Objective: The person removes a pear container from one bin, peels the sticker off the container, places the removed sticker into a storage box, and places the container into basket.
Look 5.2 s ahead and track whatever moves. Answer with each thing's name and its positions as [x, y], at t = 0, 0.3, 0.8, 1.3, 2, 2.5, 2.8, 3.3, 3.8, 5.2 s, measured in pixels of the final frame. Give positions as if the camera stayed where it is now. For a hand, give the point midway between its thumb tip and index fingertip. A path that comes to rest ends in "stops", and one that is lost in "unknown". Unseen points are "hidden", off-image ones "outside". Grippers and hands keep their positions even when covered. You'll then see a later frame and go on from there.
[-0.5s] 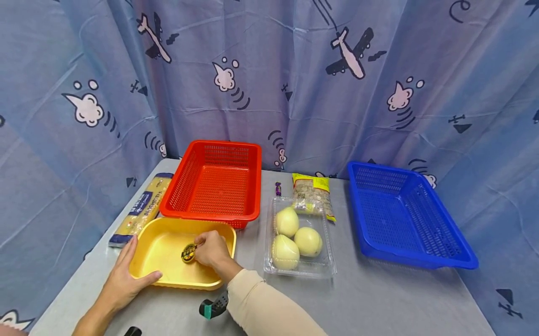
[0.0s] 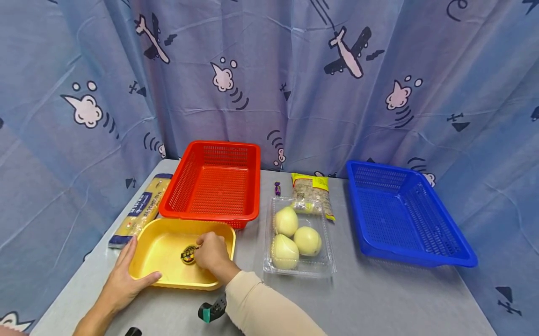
right hand: [208, 249] [209, 245] [209, 240] [212, 235] [231, 225] [248, 221] [261, 217] [282, 214] [311, 208] [332, 217]

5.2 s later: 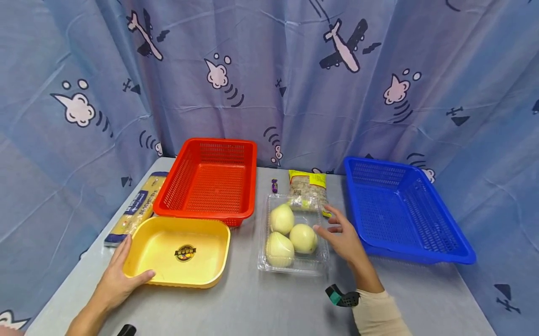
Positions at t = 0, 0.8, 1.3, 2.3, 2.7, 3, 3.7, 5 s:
left hand: [152, 250] [151, 249] [156, 232] [183, 217] [197, 211] [214, 207] [255, 214] [290, 217]
right hand: [328, 215] [319, 220] stops

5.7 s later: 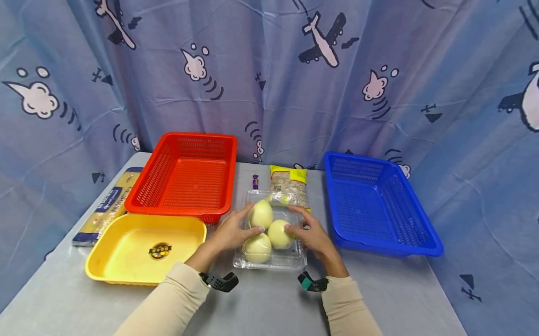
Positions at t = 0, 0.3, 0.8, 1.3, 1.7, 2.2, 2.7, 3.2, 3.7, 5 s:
clear plastic container of pears: [271, 231] [271, 231] [273, 231] [276, 229] [276, 223] [271, 210] [256, 196] [233, 180] [209, 167] [191, 170]
left hand: [267, 215] [268, 217] [270, 218] [272, 217] [273, 209] [266, 197] [252, 184] [227, 168] [205, 155] [184, 162]
right hand: [296, 217] [296, 216] [298, 217] [302, 215] [304, 210] [301, 198] [288, 186] [264, 171] [238, 158] [212, 164]

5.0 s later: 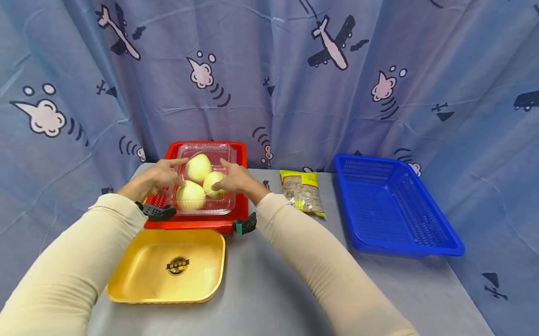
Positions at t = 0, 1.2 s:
clear plastic container of pears: [204, 180] [203, 193]
left hand: [196, 172] [195, 189]
right hand: [226, 173] [225, 190]

